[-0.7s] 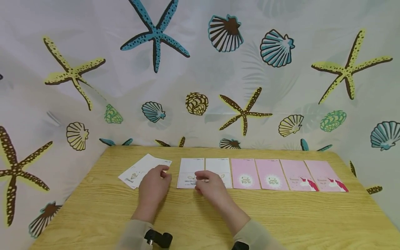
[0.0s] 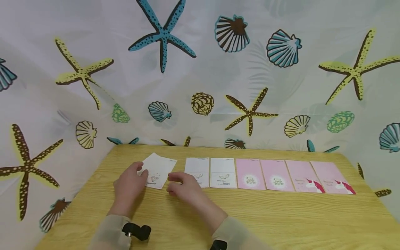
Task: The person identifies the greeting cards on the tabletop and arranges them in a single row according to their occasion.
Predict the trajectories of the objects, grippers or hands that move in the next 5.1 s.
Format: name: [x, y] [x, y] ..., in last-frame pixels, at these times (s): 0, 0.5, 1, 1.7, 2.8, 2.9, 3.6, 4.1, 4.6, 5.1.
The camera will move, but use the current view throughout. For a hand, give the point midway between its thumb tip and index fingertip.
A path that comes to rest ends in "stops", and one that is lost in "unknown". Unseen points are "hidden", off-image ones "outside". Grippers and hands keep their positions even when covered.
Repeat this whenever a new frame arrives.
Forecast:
white greeting card with diamond design: [159, 172] [158, 172] [158, 172] [157, 173] [157, 172] [157, 171] [156, 170] [160, 165] [168, 166] [169, 169]
left hand: [140, 163] [136, 166] [132, 168] [139, 175] [139, 175] [139, 175] [139, 174] [143, 170] [151, 170] [152, 172]
right hand: [161, 175] [150, 179] [151, 181] [156, 174] [155, 176] [155, 176] [151, 179] [159, 174] [168, 174] [170, 174]

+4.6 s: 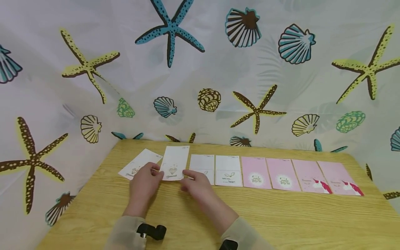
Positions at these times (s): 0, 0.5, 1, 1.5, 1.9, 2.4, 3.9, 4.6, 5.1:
left hand: [155, 166] [156, 168] [155, 168] [155, 169] [155, 169] [156, 170] [123, 160] [124, 164] [124, 166]
right hand: [173, 170] [174, 171] [173, 172] [173, 173] [171, 175] [171, 176] [140, 174] stops

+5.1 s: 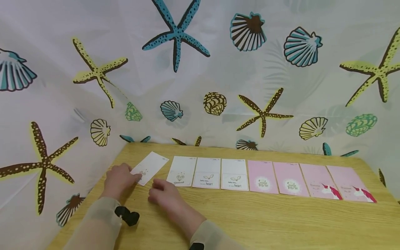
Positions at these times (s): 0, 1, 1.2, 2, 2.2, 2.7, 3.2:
white greeting card with diamond design: [148, 168] [148, 168] [150, 164] [155, 163] [155, 164] [156, 167] [155, 167]
right hand: [146, 179] [143, 180] [145, 178] [154, 175] [154, 176] stops

